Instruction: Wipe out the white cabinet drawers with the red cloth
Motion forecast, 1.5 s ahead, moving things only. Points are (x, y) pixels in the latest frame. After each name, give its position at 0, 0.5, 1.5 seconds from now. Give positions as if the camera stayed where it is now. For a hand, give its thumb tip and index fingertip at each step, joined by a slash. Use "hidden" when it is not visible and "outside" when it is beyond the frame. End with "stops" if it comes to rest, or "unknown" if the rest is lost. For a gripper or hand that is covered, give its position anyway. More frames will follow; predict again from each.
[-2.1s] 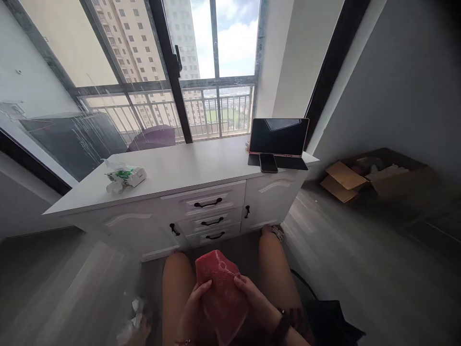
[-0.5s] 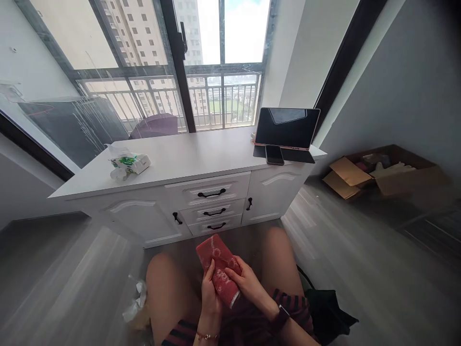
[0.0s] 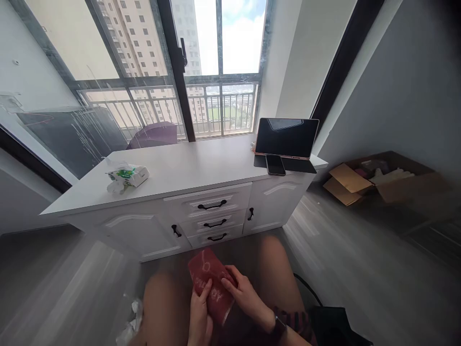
red cloth: (212, 284) (208, 300) (208, 299)
white drawer with black handle: (212, 204) (212, 206) (218, 248)
left hand: (212, 280)/(205, 271) (204, 302)/(197, 291) (192, 299)/(194, 278)
right hand: (225, 276)/(222, 268) (209, 214)/(209, 208) (219, 258)/(214, 255)

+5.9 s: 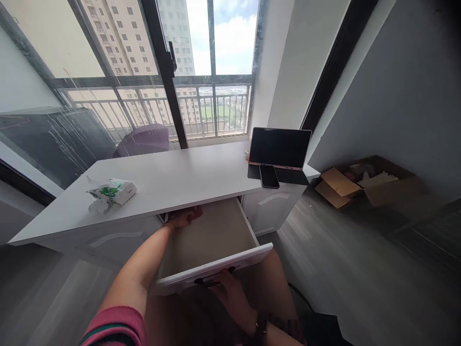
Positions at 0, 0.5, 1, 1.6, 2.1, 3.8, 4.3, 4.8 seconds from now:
red cloth: (189, 213) (194, 226) (196, 259) (123, 266) (113, 345) hidden (181, 291) (162, 295)
left hand: (193, 221)/(195, 219) (190, 232)/(193, 230) (186, 271)/(194, 269) (111, 288)/(109, 258) (129, 343)/(109, 337) unknown
right hand: (213, 287)/(210, 284) (214, 288)/(211, 286) (212, 288)/(211, 286) (264, 266)/(260, 258) (264, 253)/(259, 248) (267, 244)/(260, 245) (265, 243)/(261, 246) (264, 241)/(260, 245)

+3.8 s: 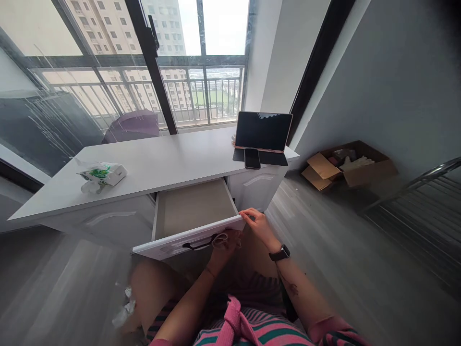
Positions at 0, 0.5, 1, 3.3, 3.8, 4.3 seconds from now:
red cloth: hidden (172, 257) (154, 257) hidden hidden (204, 292)
white drawer with black handle: (198, 243) (198, 243) (198, 243) (192, 208) (191, 196) (191, 203)
right hand: (243, 214)/(238, 216) (242, 213)/(239, 216) (241, 212)/(239, 216) (195, 212)/(194, 212) (188, 207)/(190, 205) (211, 286)/(210, 275)

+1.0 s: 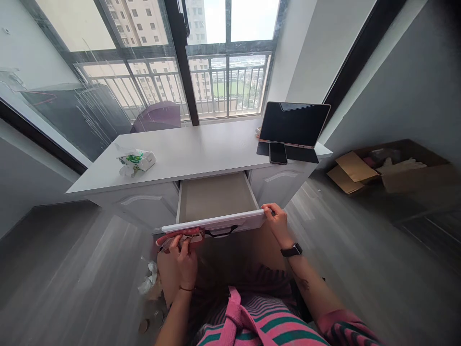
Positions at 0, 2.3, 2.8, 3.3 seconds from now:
red cloth: (180, 237) hidden hidden (227, 276)
white drawer with black handle: (219, 229) (215, 197) (215, 185) (217, 192)
right hand: (266, 205)/(262, 210) (217, 202)/(215, 201) (211, 196)/(212, 194) (234, 271)/(232, 261)

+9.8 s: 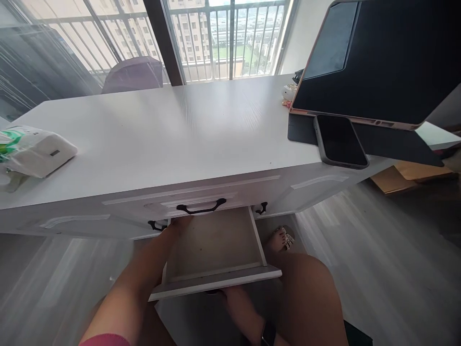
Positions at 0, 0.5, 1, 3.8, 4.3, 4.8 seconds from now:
red cloth: hidden (199, 244) (186, 274) hidden hidden (224, 293)
left hand: (199, 210)/(196, 204) (193, 255)/(203, 240) (178, 282)/(198, 255) unknown
right hand: (221, 294)/(209, 284) (222, 301)/(212, 293) (236, 320)/(228, 307) (261, 259)/(262, 266) (261, 260)/(260, 263) (258, 257)/(258, 261)

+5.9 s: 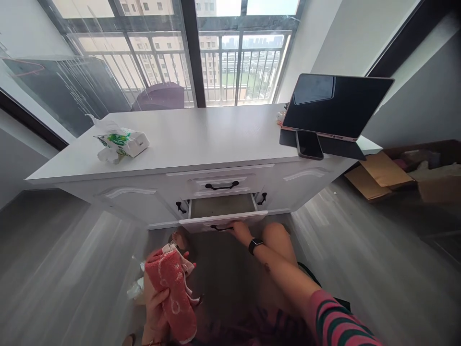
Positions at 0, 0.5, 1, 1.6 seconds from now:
red cloth: (173, 290) (188, 280) (205, 269) (241, 302)
left hand: (173, 290)/(173, 269) (187, 284)/(189, 274) (203, 266)/(204, 253) (240, 305)/(229, 274)

